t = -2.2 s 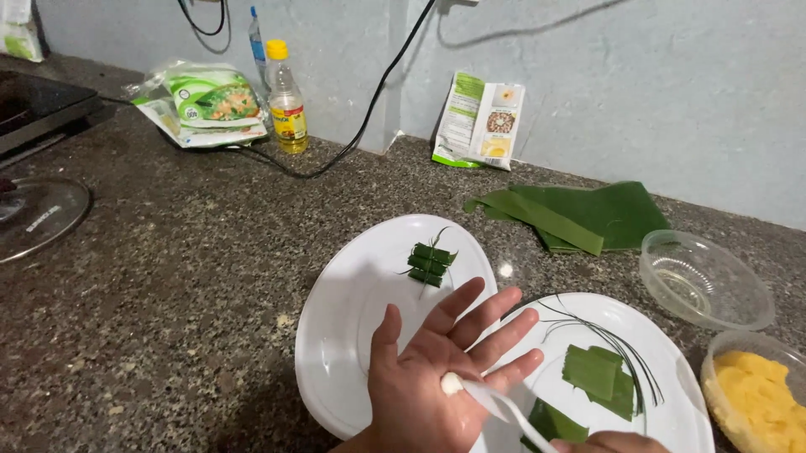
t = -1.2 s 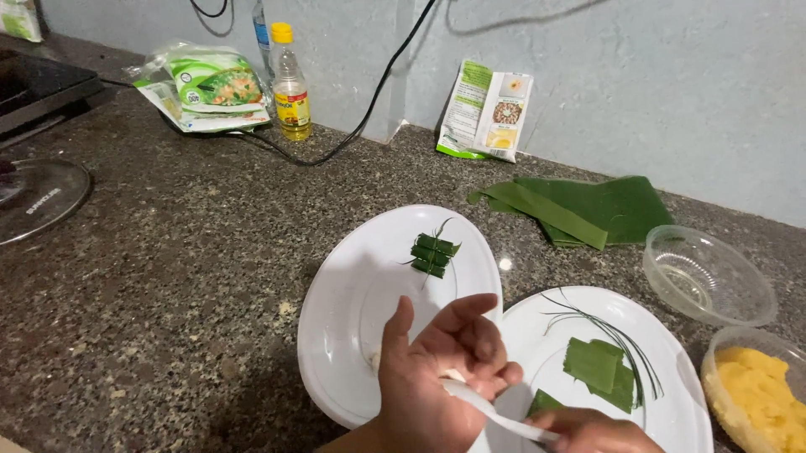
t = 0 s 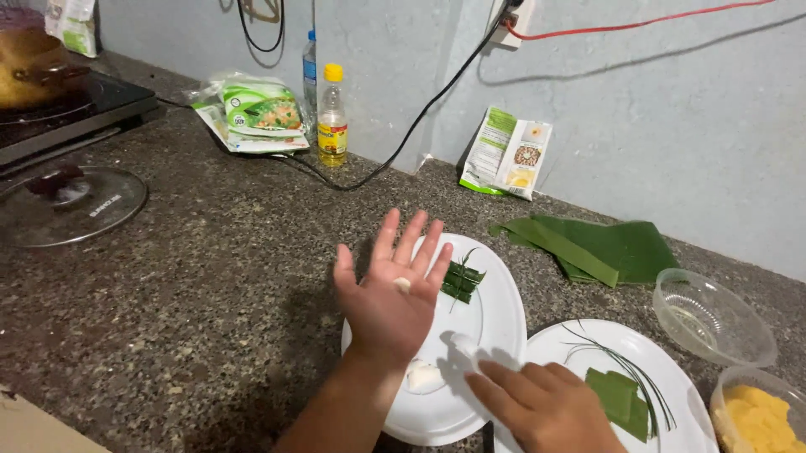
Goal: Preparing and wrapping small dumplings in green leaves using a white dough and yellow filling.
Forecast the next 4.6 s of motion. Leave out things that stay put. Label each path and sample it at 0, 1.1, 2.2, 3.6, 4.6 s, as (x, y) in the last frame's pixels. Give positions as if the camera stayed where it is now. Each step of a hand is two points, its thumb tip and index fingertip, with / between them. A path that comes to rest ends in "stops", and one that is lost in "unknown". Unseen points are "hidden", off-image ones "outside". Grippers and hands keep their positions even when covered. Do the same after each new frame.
white plastic spoon: (471, 354) hidden (506, 404) (535, 346) hidden
left hand: (342, 247)/(398, 210) (459, 303)/(553, 292) (466, 285)/(481, 286) (436, 339)/(439, 340) (474, 305)/(563, 304)
right hand: (494, 406)/(474, 379) (578, 365)/(529, 339) (522, 427)/(526, 363) (584, 359)/(583, 343) (533, 417)/(518, 361)

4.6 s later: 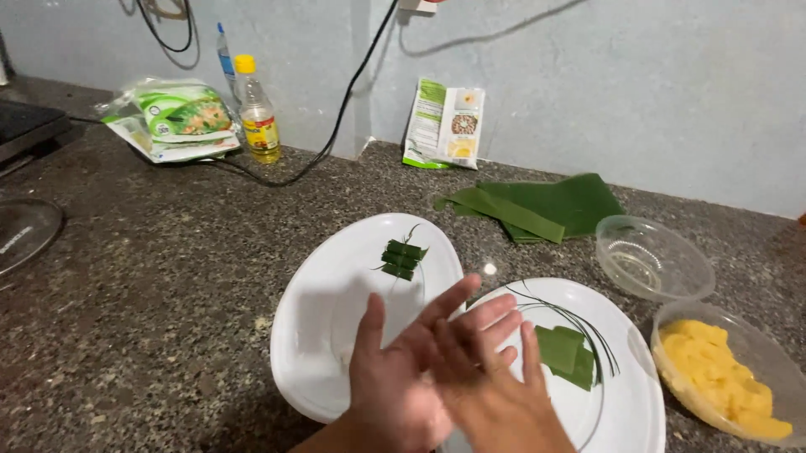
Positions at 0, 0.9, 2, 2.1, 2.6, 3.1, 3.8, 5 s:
left hand: (368, 289)/(461, 274) (382, 308)/(479, 293) (380, 305)/(473, 292) (360, 296)/(447, 276) (375, 306)/(462, 287) (385, 303)/(463, 290) (413, 315)/(492, 341) (399, 308)/(484, 327)
right hand: (452, 391)/(430, 337) (425, 424)/(406, 366) (436, 448)/(429, 365) outside/(427, 372) (428, 410)/(409, 372) (438, 431)/(425, 369) (471, 412)/(443, 378) (447, 436)/(428, 380)

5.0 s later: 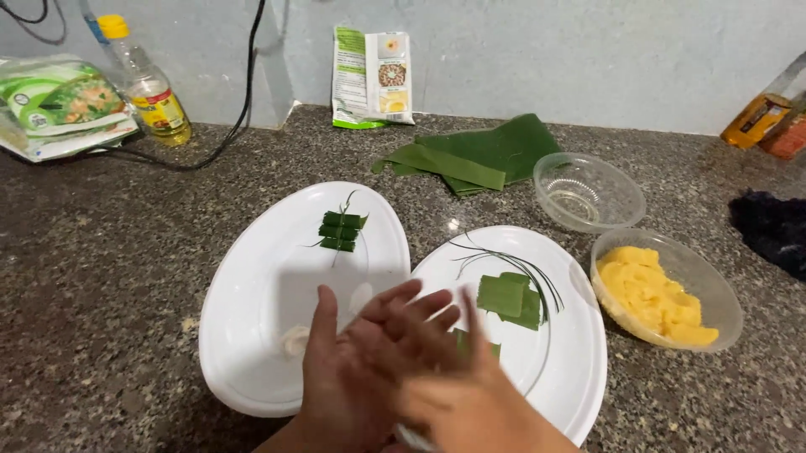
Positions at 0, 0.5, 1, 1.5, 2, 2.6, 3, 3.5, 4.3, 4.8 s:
small piece of white dough: hidden hidden hidden hidden (355, 346) (373, 346) (385, 346) hidden hidden hidden
left hand: (322, 286)/(415, 290) (300, 278)/(413, 259) (275, 283)/(388, 248) (292, 293)/(413, 267) (268, 289)/(371, 254) (290, 290)/(399, 261) (312, 296)/(413, 268) (267, 290)/(370, 249) (253, 296)/(350, 246) (277, 302)/(355, 263)
right hand: (381, 411)/(355, 358) (395, 435)/(351, 338) (370, 416)/(333, 378) (373, 424)/(352, 345) (398, 426)/(379, 317) (395, 363)/(361, 332) (378, 403)/(369, 310) (380, 394)/(356, 349) (378, 386)/(353, 348) (365, 402)/(344, 342)

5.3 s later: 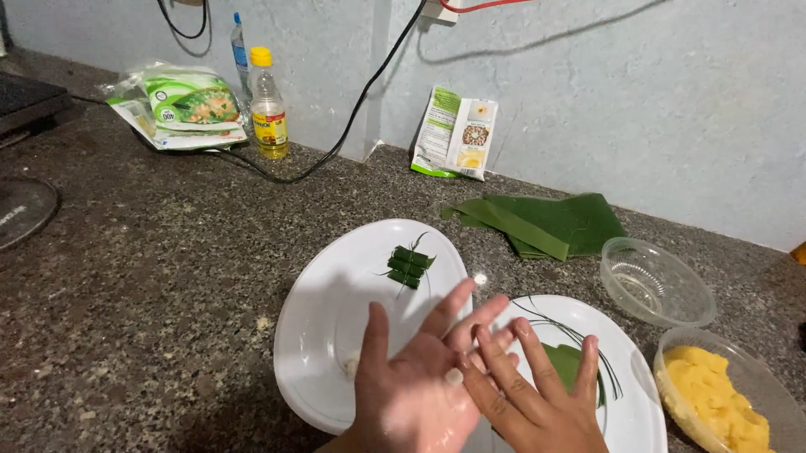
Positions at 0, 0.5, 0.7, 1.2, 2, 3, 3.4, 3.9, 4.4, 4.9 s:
white plastic spoon: (444, 349) (444, 349) (444, 349) (444, 349) (444, 349) (444, 349) (444, 349) (444, 349) (421, 354) (651, 363)
small piece of white dough: (453, 376) (474, 397) (474, 406) (550, 412) (533, 424) (536, 424) (549, 412) (428, 286) (372, 257) (517, 368)
small banana leaf square: hidden (521, 432) (521, 432) (521, 432) (521, 432) (533, 424) (543, 412) (429, 290) (374, 259) (511, 372)
left hand: (376, 303)/(481, 284) (400, 319)/(495, 304) (402, 319)/(487, 303) outside/(537, 392) (518, 435)/(508, 439) outside (523, 373)/(508, 342) (412, 279)/(432, 281) (346, 260)/(368, 250) (502, 366)/(524, 346)
right hand: (465, 427)/(465, 361) (467, 417)/(474, 372) (475, 424)/(476, 404) (551, 432)/(541, 407) (541, 425)/(540, 428) (558, 427)/(553, 388) (574, 410)/(575, 371) (510, 305)/(511, 287) (428, 358)/(419, 356) (623, 367)/(625, 370)

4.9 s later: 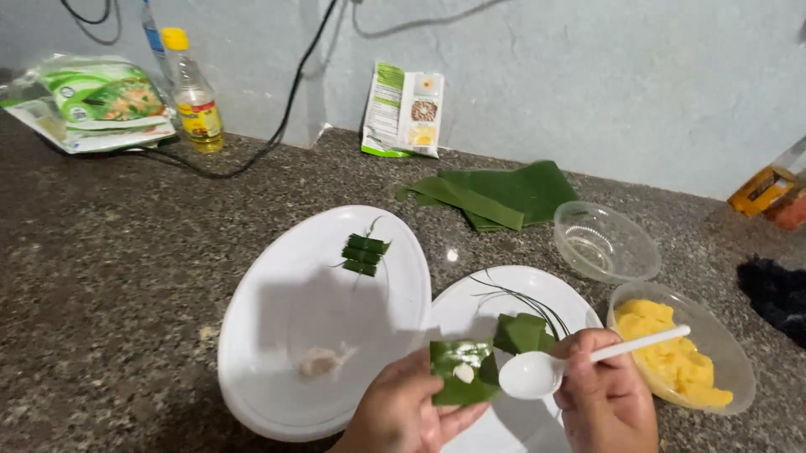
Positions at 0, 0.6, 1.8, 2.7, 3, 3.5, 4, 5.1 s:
white plastic spoon: (592, 356) (577, 366) (586, 384) (604, 393) (584, 400) (565, 386) (569, 401) (599, 402)
small piece of white dough: (463, 372) (479, 399) (477, 396) (470, 388) (466, 379) (464, 369) (481, 376) (465, 390)
small banana leaf square: (463, 372) (480, 403) (474, 400) (466, 393) (460, 383) (461, 374) (474, 381) (469, 398)
left hand: (446, 373)/(472, 347) (456, 388)/(485, 375) (452, 385)/(481, 364) (448, 381)/(475, 363) (441, 374)/(467, 350) (438, 366)/(460, 335) (456, 381)/(482, 362) (449, 381)/(477, 364)
right hand: (570, 358)/(572, 361) (538, 373)/(554, 366) (559, 384)/(558, 380) (575, 402)/(569, 389) (554, 409)/(547, 394) (564, 382)/(535, 364) (524, 393)/(547, 386) (588, 373)/(547, 351)

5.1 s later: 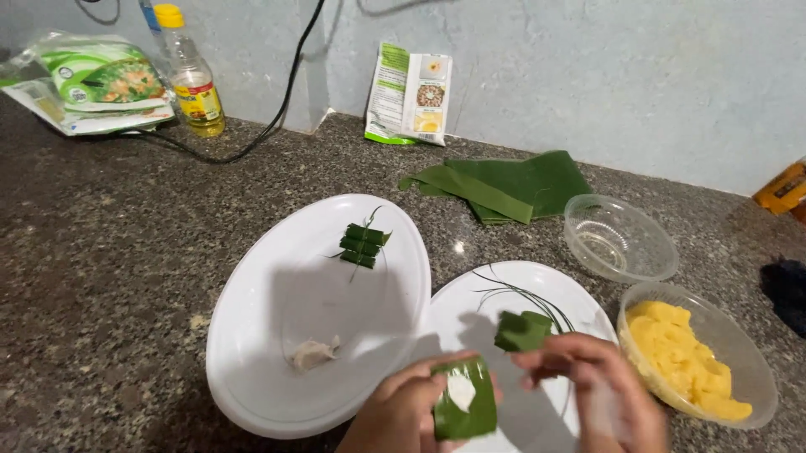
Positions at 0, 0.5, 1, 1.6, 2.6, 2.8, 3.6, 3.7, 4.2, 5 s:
white plastic spoon: (604, 409) (541, 411) (461, 419) (462, 421) (495, 409) (496, 412) (535, 412) (569, 409) (591, 398) (563, 409)
small piece of white dough: (460, 389) (437, 361) (432, 362) (425, 358) (433, 372) (427, 366) (436, 375) (447, 389) (470, 426) (465, 428)
small banana leaf square: (463, 398) (439, 366) (442, 363) (436, 360) (435, 373) (431, 367) (436, 372) (449, 389) (473, 426) (469, 428)
left hand: (442, 380)/(474, 361) (419, 354)/(448, 323) (412, 355)/(443, 325) (406, 348)/(437, 320) (415, 361)/(443, 329) (409, 359)/(435, 324) (413, 363)/(443, 332) (420, 376)/(456, 341) (441, 432)/(493, 384) (442, 424)/(483, 379)
right hand: (594, 374)/(550, 348) (533, 443)/(524, 408) outside/(470, 441) outside/(470, 434) (496, 414)/(501, 416) (507, 426)/(505, 412) (546, 437)/(546, 431) (560, 441)/(558, 428) (548, 402)/(579, 349) (521, 412)/(548, 354)

